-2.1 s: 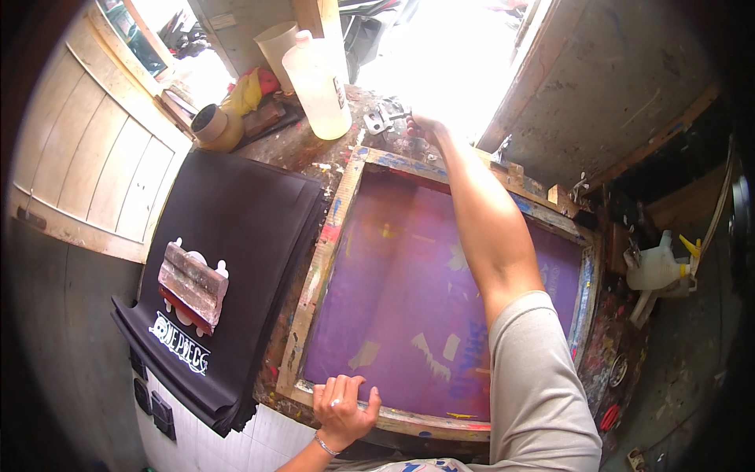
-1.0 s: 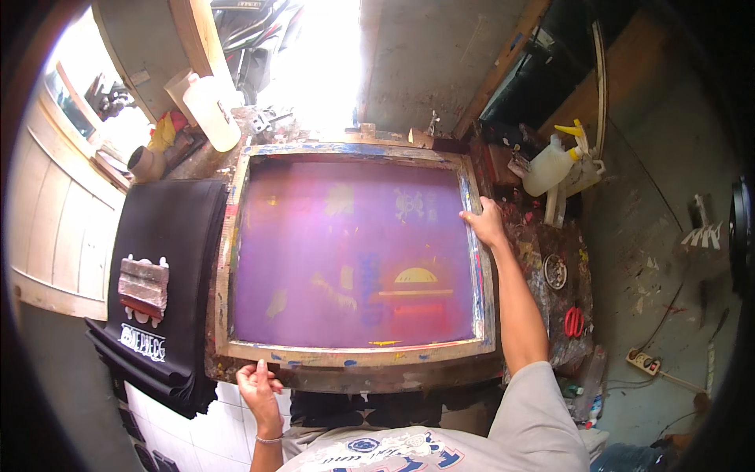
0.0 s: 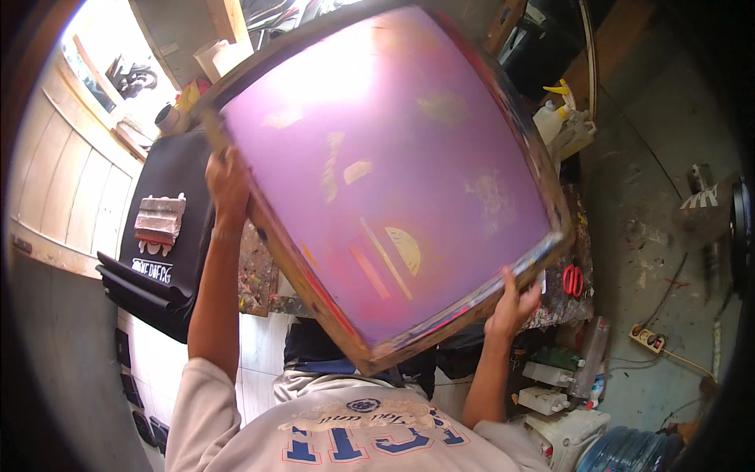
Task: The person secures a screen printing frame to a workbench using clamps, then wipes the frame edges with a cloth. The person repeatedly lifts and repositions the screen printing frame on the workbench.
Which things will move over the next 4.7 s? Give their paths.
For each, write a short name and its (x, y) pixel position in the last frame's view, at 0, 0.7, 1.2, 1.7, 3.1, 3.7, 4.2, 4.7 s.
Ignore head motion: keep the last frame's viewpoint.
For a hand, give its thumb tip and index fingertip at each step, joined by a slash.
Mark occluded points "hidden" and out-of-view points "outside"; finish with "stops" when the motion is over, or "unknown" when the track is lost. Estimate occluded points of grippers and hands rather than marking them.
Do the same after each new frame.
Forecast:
wooden screen printing frame with purple mesh: (387, 177) (408, 238) (406, 238) (406, 244) (404, 254) (402, 251) (405, 247) (404, 244)
left hand: (233, 145)/(237, 155) (333, 146)/(321, 158) stops
right hand: (507, 268)/(525, 267) (468, 354)/(481, 347) (487, 358)/(480, 357) (531, 292)/(542, 283) (516, 275)/(533, 269) stops

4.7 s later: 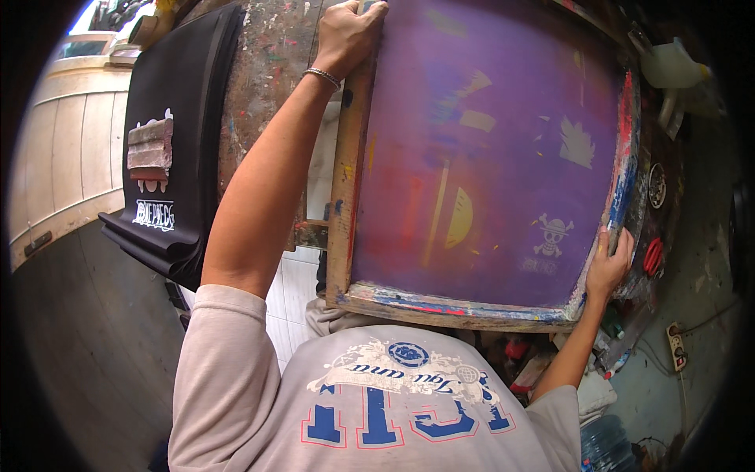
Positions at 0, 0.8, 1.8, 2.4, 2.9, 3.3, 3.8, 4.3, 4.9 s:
wooden screen printing frame with purple mesh: (486, 153) (486, 156) (487, 155) (488, 160) (488, 162) (490, 158) (500, 142) (491, 117) (487, 121)
left hand: (380, 4)/(368, 21) (377, 8)/(368, 21) (376, 5)/(365, 21) (373, 2)/(361, 20) (368, 1)/(361, 18) (377, 3)/(357, 25) (379, 4)/(362, 17) outside outside/(344, 1)
right hand: (606, 228)/(622, 226) (604, 230)/(621, 227) (603, 226)/(621, 225) (603, 225)/(621, 225) (601, 223)/(615, 222) (602, 224)/(618, 223) (604, 219)/(619, 215) (604, 189)/(612, 189) (602, 191)/(610, 189)

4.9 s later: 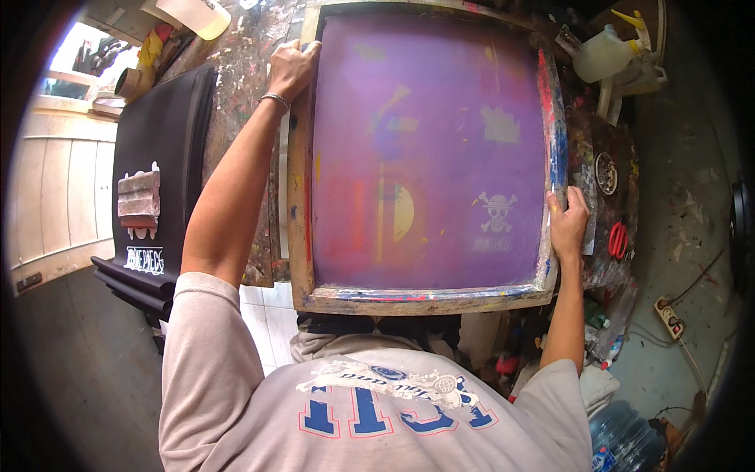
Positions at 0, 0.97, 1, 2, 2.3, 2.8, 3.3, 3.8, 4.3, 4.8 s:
wooden screen printing frame with purple mesh: (431, 153) (433, 155) (433, 155) (427, 157) (425, 157) (418, 167) (413, 175) (411, 180) (415, 174) (428, 165)
left hand: (323, 42)/(302, 59) (313, 133)/(282, 110) (313, 152)/(281, 124) (315, 189)/(291, 143) (315, 192)/(292, 146) (313, 200)/(287, 150) (307, 212)/(283, 161) (302, 212)/(279, 170) (304, 214)/(281, 165) (300, 205)/(281, 156)

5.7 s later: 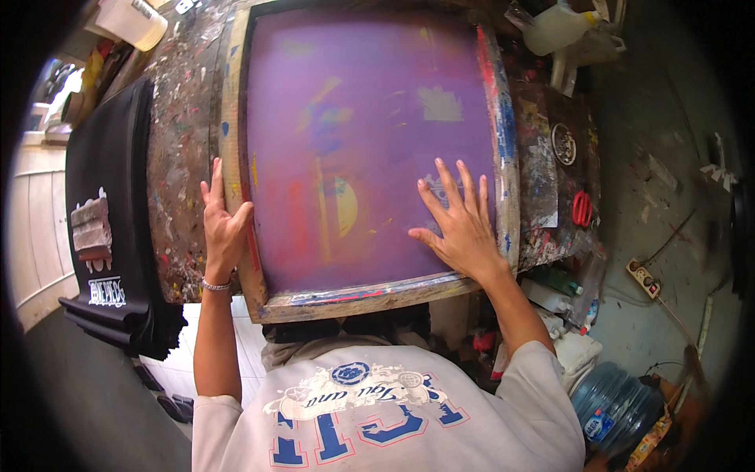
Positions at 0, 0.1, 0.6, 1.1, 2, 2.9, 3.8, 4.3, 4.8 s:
wooden screen printing frame with purple mesh: (372, 153) (367, 151) (368, 146) (362, 147) (363, 146) (363, 145) (343, 145) (351, 146) (359, 148)

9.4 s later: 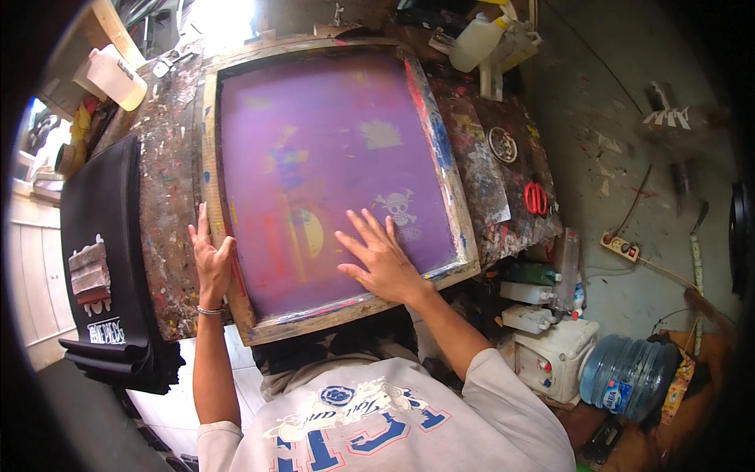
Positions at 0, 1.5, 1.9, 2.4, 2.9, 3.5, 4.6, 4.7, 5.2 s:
left hand: (229, 238)/(205, 202) (234, 226)/(201, 195) (232, 211)/(203, 186) (229, 216)/(202, 190) (226, 210)/(205, 185) (232, 201)/(206, 177) (239, 205)/(210, 183) (239, 205)/(209, 183) unknown
right hand: (342, 269)/(341, 233) (443, 185)/(459, 164) (442, 183)/(459, 159) (445, 186)/(461, 162) (439, 183)/(456, 157) (439, 176)/(455, 152) (447, 178)/(461, 155) stops

